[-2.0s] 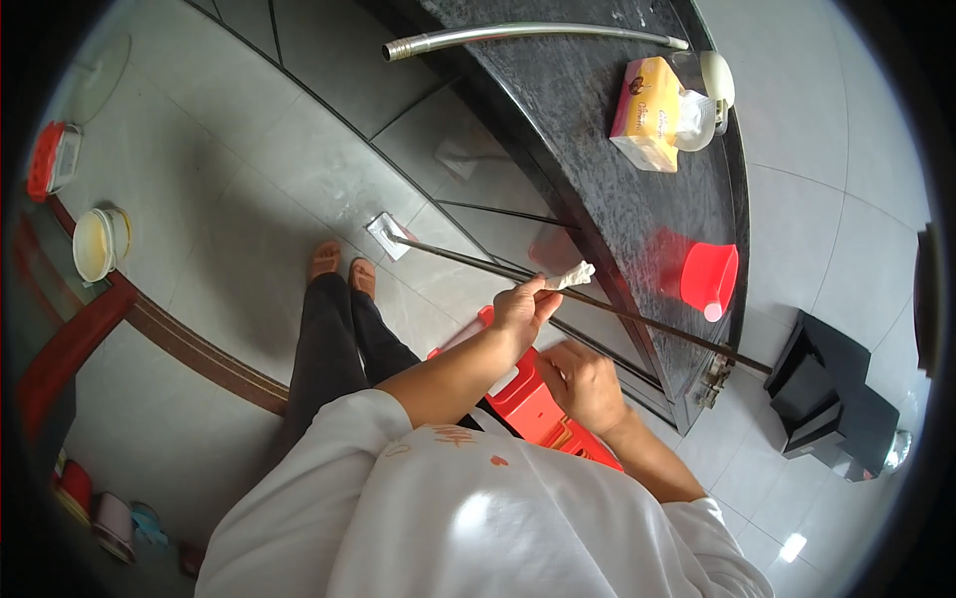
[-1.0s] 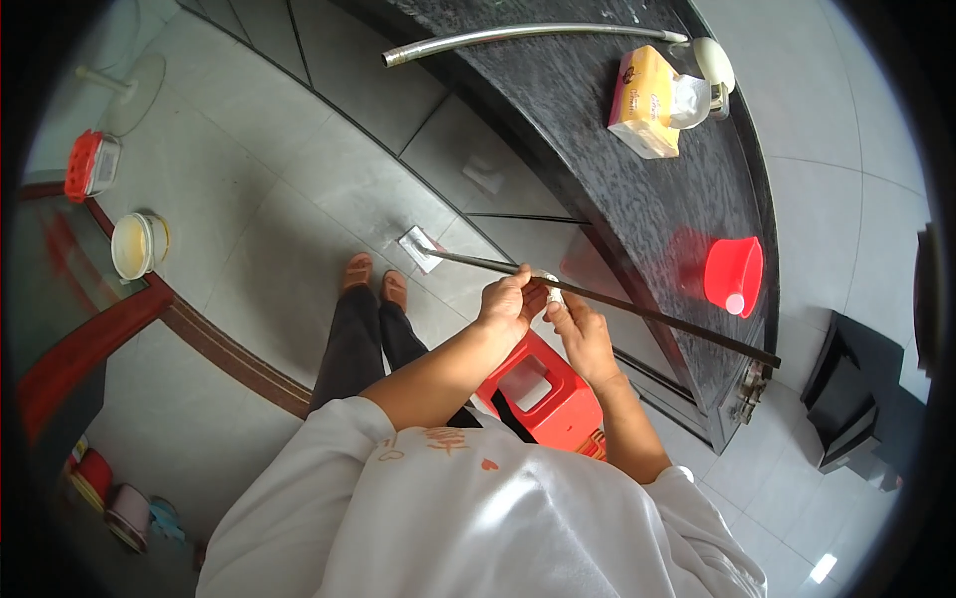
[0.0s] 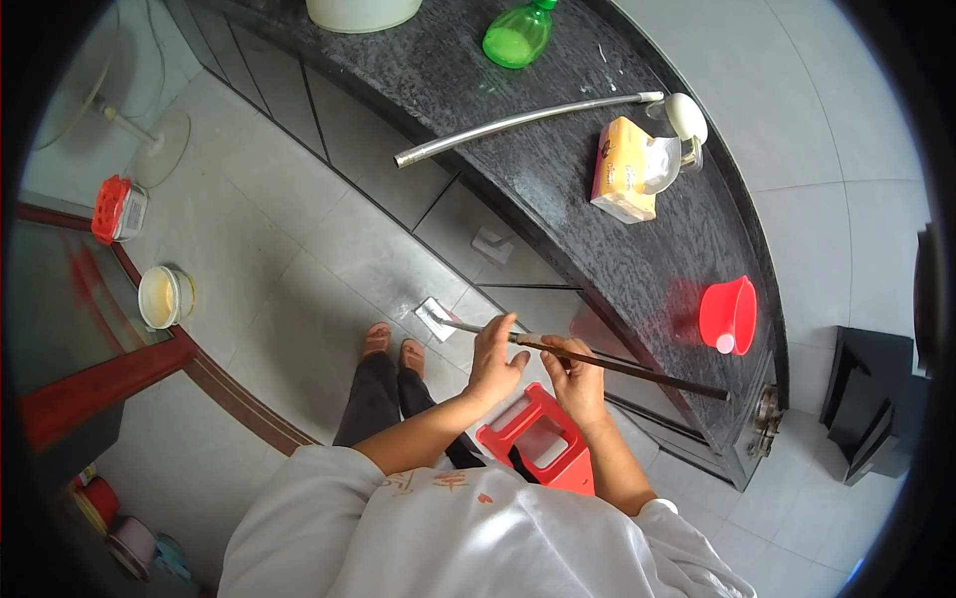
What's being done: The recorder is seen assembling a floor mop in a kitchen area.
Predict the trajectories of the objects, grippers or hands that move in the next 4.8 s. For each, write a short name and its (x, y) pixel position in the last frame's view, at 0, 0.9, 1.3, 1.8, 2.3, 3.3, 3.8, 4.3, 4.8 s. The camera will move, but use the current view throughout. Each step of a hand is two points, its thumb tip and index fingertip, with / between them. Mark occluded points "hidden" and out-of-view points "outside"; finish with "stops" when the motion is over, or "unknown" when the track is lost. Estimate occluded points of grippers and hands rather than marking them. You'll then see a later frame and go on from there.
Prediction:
flat-head mop with thin metal rod: (541, 345) (507, 315) (471, 298) (476, 287) (514, 280) (554, 297) (525, 307) (514, 321) (512, 324)
silver metal handle tube: (533, 115) (533, 115) (539, 116) (587, 18) (874, 219) (858, 283) (778, 295) (769, 326) (766, 336)
crumpled white tissue: (526, 339) (491, 307) (459, 296) hidden hidden hidden hidden hidden hidden
left hand: (515, 341)/(511, 321) (502, 312)/(495, 308) (481, 289)/(462, 303) (479, 277)/(467, 290) (520, 285)/(510, 281) (568, 304)/(553, 302) (582, 314)/(569, 306) (581, 332)/(587, 309) (573, 332)/(578, 292)
right hand: (546, 355)/(548, 341) (521, 173)/(507, 135) (504, 133)/(493, 125) (561, 27)/outside (795, 223)/(816, 175) (779, 296)/(800, 267) (673, 309)/(678, 304) (639, 327)/(644, 324) (637, 333)/(643, 334)

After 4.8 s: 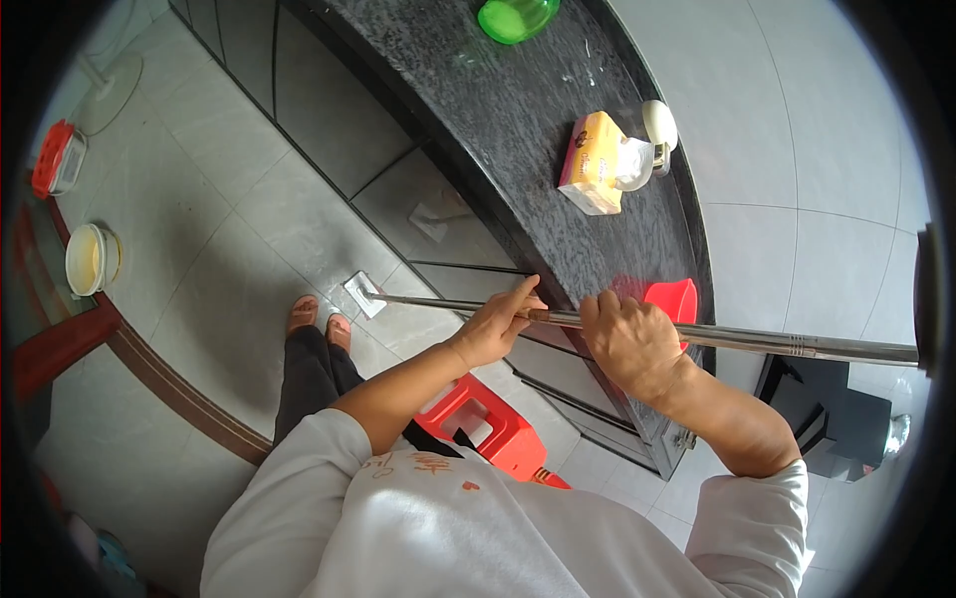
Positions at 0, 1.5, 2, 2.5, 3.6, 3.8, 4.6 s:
flat-head mop with thin metal rod: (463, 306) (449, 306) (451, 307) (459, 305) (458, 301) (458, 302) (483, 307)
silver metal handle tube: (724, 338) (715, 350) (715, 345) (713, 339) (706, 346) (706, 341) (751, 345)
left hand: (526, 319)/(536, 278) (529, 326)/(536, 320) (533, 328)/(540, 321) (545, 339)/(535, 324) (539, 316)/(524, 306) (531, 327)/(527, 305) (531, 323)/(521, 308)
right hand: (601, 325)/(608, 326) (602, 344)/(607, 340) (608, 340)/(613, 342) (608, 333)/(611, 335) (602, 336)/(608, 337) (604, 333)/(609, 335) (688, 354)/(708, 345)

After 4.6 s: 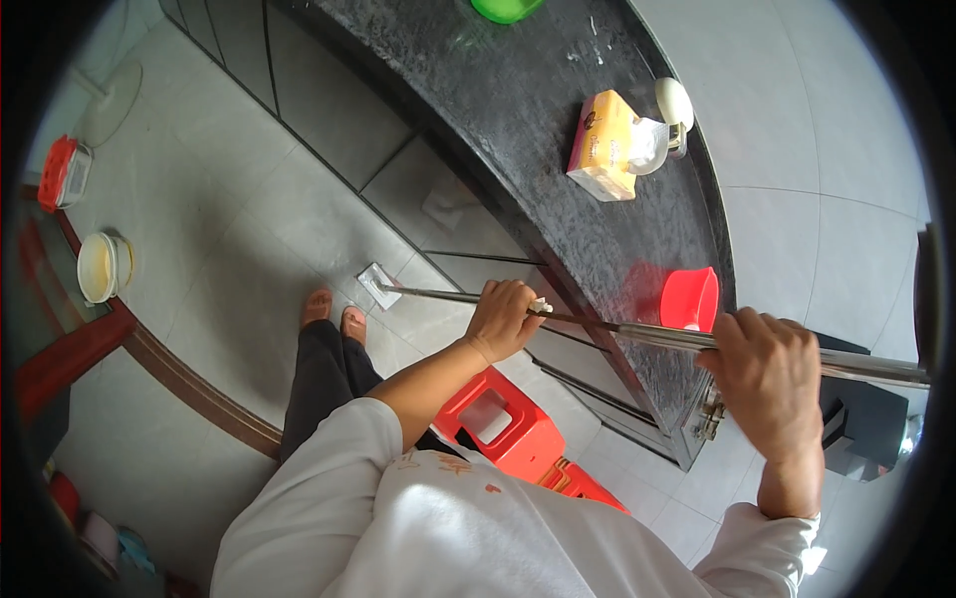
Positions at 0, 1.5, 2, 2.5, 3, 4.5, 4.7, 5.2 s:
flat-head mop with thin metal rod: (493, 300) (224, 160) (166, 74) (156, 25) outside outside outside (137, 3)
silver metal handle tube: (774, 353) (656, 18) outside outside stops
crumpled white tissue: (539, 306) (230, 158) (170, 74) (162, 22) outside hidden hidden hidden
left hand: (543, 316)/(532, 302) (237, 131)/(244, 170) (177, 51)/(177, 87) (171, 8)/(166, 29) outside outside outside outside/(142, 0)
right hand: (706, 358)/(728, 349) (511, 162)/(507, 137) (492, 100)/(494, 89) (537, 70)/(541, 69) unknown

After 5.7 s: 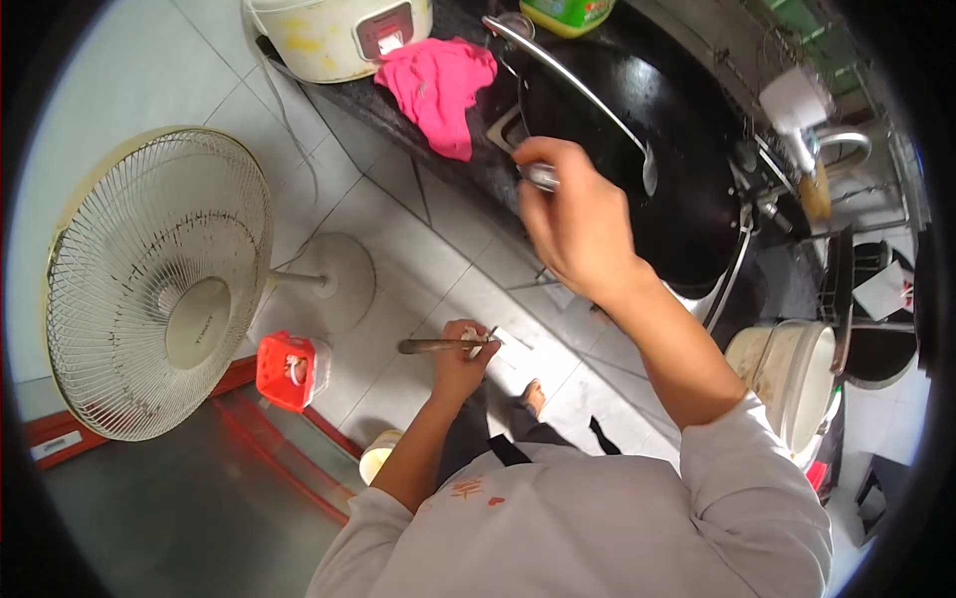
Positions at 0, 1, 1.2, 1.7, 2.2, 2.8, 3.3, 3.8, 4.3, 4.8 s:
flat-head mop with thin metal rod: (466, 344) (495, 409) (494, 405) (517, 414) (537, 437) (575, 408) (597, 398) (593, 398) (607, 400) (611, 405)
crumpled white tissue: (474, 341) (494, 406) (495, 409) (514, 402) (526, 426) (564, 375) (596, 375) (589, 385) (601, 387) (612, 395)
metal kitchen shears: (538, 175) (580, 391) (579, 400) (583, 402) (618, 405) (625, 418) (632, 405) (721, 445) (710, 352) (710, 352)
left hand: (493, 345)/(482, 335) (517, 396)/(510, 388) (518, 395)/(510, 387) (532, 399)/(522, 386) (541, 422)/(534, 407) (569, 387)/(566, 376) (578, 394)/(582, 376) (578, 397)/(576, 386) (582, 394)/(583, 385) (592, 402)/(591, 391)
right hand: (534, 191)/(543, 167) (582, 397)/(593, 383) (577, 406)/(588, 392) (575, 408)/(588, 395) (615, 424)/(624, 412) (612, 441)/(611, 436) (626, 432)/(629, 424) (692, 455)/(706, 450) (682, 412)/(692, 390) (625, 385)/(631, 378)

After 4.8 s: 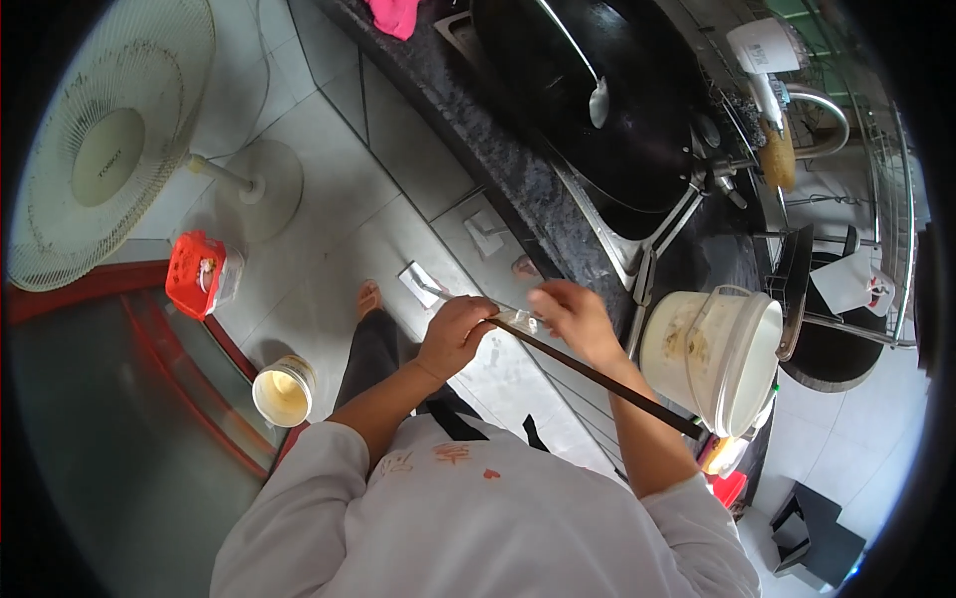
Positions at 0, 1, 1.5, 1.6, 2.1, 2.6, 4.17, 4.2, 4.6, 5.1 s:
flat-head mop with thin metal rod: (515, 332) (506, 326) (521, 321) (530, 319) (529, 333) (527, 342) (542, 353) stops
crumpled white tissue: (518, 320) (526, 333) (514, 316) (530, 313) (527, 320) (537, 334) (555, 349) (556, 352) (556, 359) (555, 348)
metal kitchen shears: (641, 299) (641, 299) (641, 299) (641, 299) (641, 299) (616, 326) (569, 340) (570, 342) (566, 349) (582, 339)
left hand: (494, 325)/(494, 310) (483, 309)/(493, 315) (498, 304)/(506, 310) (492, 299)/(504, 304) (486, 302)/(492, 305) (494, 315)/(500, 318) (510, 324)/(519, 329) stops
right hand: (535, 306)/(544, 305) (500, 325)/(520, 341) (516, 323)/(531, 324) (535, 297)/(540, 296) (631, 340)/(656, 319) (644, 362)/(642, 338) (610, 346)/(586, 332) (609, 347)/(585, 333) (603, 360)/(578, 343) (617, 343)/(594, 329)

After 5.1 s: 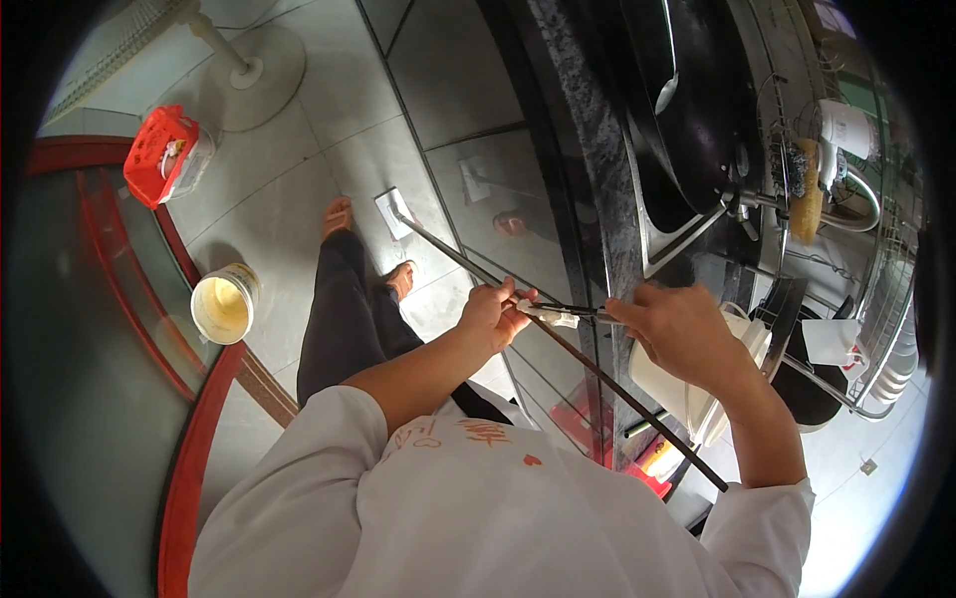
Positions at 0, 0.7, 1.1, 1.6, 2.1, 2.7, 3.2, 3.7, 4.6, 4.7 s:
crumpled white tissue: (550, 314) (550, 312) (549, 317) (546, 320) (555, 304) (553, 309) (555, 298) (554, 294) (558, 288) (560, 288)
metal kitchen shears: (592, 312) (602, 307) (596, 319) (591, 325) (588, 295) (571, 295) (592, 293) (587, 296) (600, 294) (597, 297)
left hand: (506, 275)/(513, 288) (509, 271)/(514, 284) (510, 279)/(517, 290) (510, 280)/(514, 289) (508, 266)/(515, 277) (521, 269)/(518, 282) stops
right hand: (642, 327)/(622, 306) (643, 325)/(627, 300) (633, 340)/(616, 315) (634, 350)/(612, 319) (635, 318)/(616, 293) (615, 329)/(606, 305) (642, 325)/(621, 295) (636, 308)/(618, 295) (655, 310)/(630, 293) (656, 310)/(629, 295)

